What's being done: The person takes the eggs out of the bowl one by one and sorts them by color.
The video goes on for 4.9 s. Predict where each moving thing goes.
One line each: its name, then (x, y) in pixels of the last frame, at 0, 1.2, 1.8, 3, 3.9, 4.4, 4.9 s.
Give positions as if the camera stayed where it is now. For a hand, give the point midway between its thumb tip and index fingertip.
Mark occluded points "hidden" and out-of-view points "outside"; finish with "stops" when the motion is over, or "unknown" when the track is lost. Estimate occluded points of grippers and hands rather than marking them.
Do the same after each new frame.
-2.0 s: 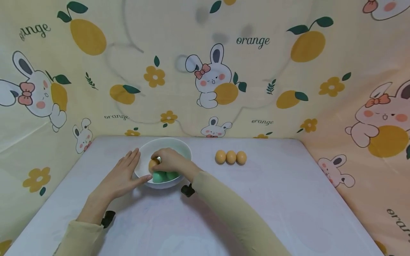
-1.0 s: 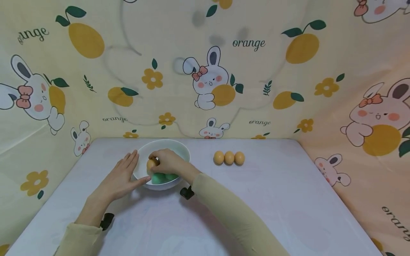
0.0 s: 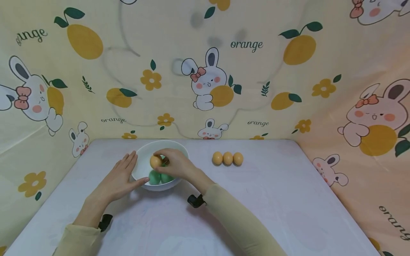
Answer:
tan egg: (156, 162) (189, 152) (211, 149) (241, 149) (250, 158) stops
right hand: (159, 162) (192, 152) (214, 150) (244, 149) (253, 156) stops

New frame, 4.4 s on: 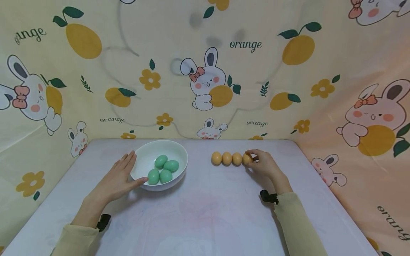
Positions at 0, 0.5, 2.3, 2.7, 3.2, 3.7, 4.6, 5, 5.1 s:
right hand: (250, 158) (250, 158) (217, 149) (198, 151) (179, 158) (165, 165) (155, 174) stops

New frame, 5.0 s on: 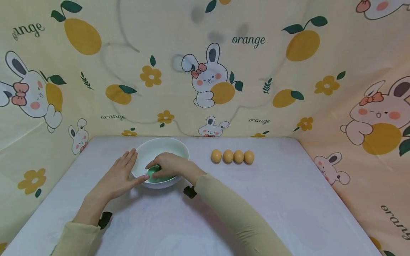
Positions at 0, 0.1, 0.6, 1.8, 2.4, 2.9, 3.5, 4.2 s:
green egg: (153, 174) (153, 174) (154, 173) (161, 162) (180, 160) (199, 160) (213, 174) (218, 185)
right hand: (153, 173) (153, 174) (154, 174) (163, 163) (181, 163) (201, 163) (214, 177) (221, 187)

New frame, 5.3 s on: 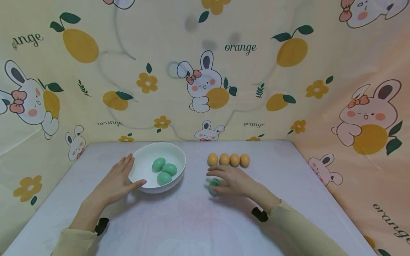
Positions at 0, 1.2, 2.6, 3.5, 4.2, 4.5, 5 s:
green egg: (164, 178) (164, 178) (159, 179) (158, 175) (163, 165) (172, 161) (193, 159)
right hand: (213, 182) (174, 168) (161, 178) (159, 176) (165, 166) (174, 162) (195, 159)

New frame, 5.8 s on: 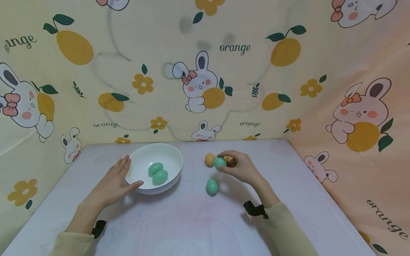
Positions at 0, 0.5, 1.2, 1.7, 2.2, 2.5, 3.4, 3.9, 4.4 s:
green egg: (220, 164) (224, 173) (224, 184) stops
right hand: (222, 163) (226, 172) (226, 182) (225, 184) (225, 184) (225, 182) (218, 160) (200, 156) (179, 158)

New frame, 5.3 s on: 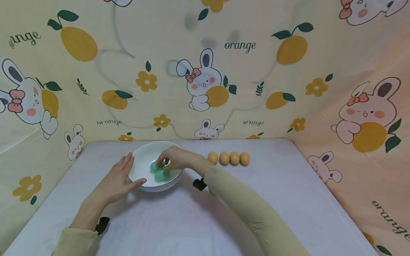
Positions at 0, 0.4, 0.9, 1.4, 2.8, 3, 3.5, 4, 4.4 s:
green egg: (162, 174) (162, 174) (160, 175) (161, 175) (164, 161) (169, 157) (185, 151) (207, 151) (223, 154)
right hand: (164, 169) (163, 173) (160, 175) (161, 175) (166, 160) (170, 157) (186, 151) (209, 149) (225, 152)

